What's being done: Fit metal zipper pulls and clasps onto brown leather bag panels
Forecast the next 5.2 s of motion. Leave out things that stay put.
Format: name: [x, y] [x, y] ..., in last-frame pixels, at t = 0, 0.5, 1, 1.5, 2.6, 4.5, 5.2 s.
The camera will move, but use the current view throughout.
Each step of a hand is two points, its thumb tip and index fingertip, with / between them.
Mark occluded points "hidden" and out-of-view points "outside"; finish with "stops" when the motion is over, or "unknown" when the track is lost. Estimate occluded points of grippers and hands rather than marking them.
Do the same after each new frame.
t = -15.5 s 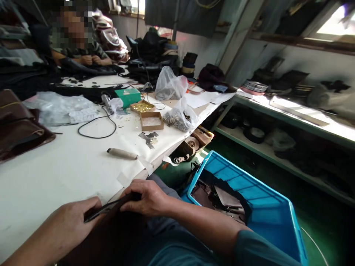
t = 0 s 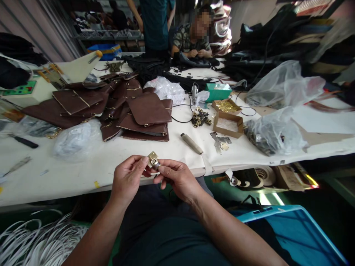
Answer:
brass metal clasp: [153, 160] [159, 159] [159, 162] [159, 160] [159, 160] [168, 176] [160, 149]
brown leather zippered pouch: [149, 109] [149, 109] [149, 109] [149, 109] [149, 109] [155, 156] [153, 160]
left hand: [147, 158]/[148, 162] [154, 156]/[154, 159] [154, 164]/[153, 161] [156, 164]/[153, 161] [159, 165]/[160, 154] [162, 130]/[165, 129] [153, 148]/[149, 142]
right hand: [159, 168]/[154, 164] [163, 165]/[161, 165] [165, 171]/[165, 171] [167, 168]/[171, 167] [158, 163]/[161, 165] [166, 180]/[170, 180] [160, 148]/[163, 151]

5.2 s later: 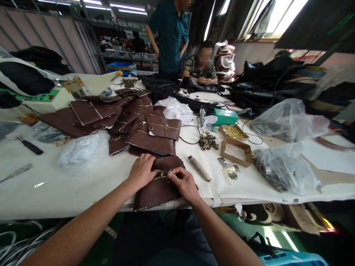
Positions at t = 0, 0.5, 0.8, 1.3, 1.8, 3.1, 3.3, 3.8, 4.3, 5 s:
brass metal clasp: [168, 174] [166, 171] [164, 170] [168, 175] [171, 181] [180, 189] [183, 189] [185, 191] [182, 191] [168, 206]
brown leather zippered pouch: [158, 183] [161, 189] [161, 191] [161, 197] [162, 207] [168, 217] [170, 221] [173, 222] [170, 215] [163, 233]
left hand: [159, 170]/[156, 162] [155, 172]/[160, 166] [156, 175]/[162, 168] [162, 181]/[168, 174] [165, 187]/[163, 185] [173, 190]/[170, 192] [172, 196]/[176, 191] [176, 198]/[174, 198] [172, 196]/[178, 192] [165, 205]/[166, 200]
right hand: [169, 174]/[171, 176] [165, 173]/[166, 175] [162, 173]/[164, 176] [167, 177]/[170, 182] [170, 182]/[173, 185] [173, 194]/[180, 191] [177, 191]/[184, 194] [181, 193]/[187, 196] [174, 192]/[181, 195] [173, 204]/[174, 201]

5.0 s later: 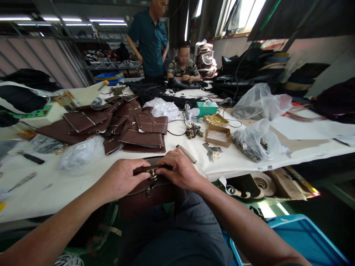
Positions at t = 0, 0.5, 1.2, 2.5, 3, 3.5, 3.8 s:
brass metal clasp: [153, 174] [146, 183] [128, 170] [127, 174] hidden hidden hidden
brown leather zippered pouch: [150, 192] [146, 218] [119, 178] [121, 173] [128, 175] [153, 178] [150, 177]
left hand: [150, 173]/[151, 172] [145, 183]/[145, 182] [120, 174]/[122, 170] [119, 179]/[126, 177] [137, 196]/[137, 185] [161, 205]/[160, 193] [163, 201]/[166, 188]
right hand: [156, 172]/[157, 170] [149, 180]/[150, 178] [128, 176]/[133, 172] [124, 177]/[134, 175] [140, 176]/[141, 179] [172, 184]/[171, 185] [172, 184]/[172, 187]

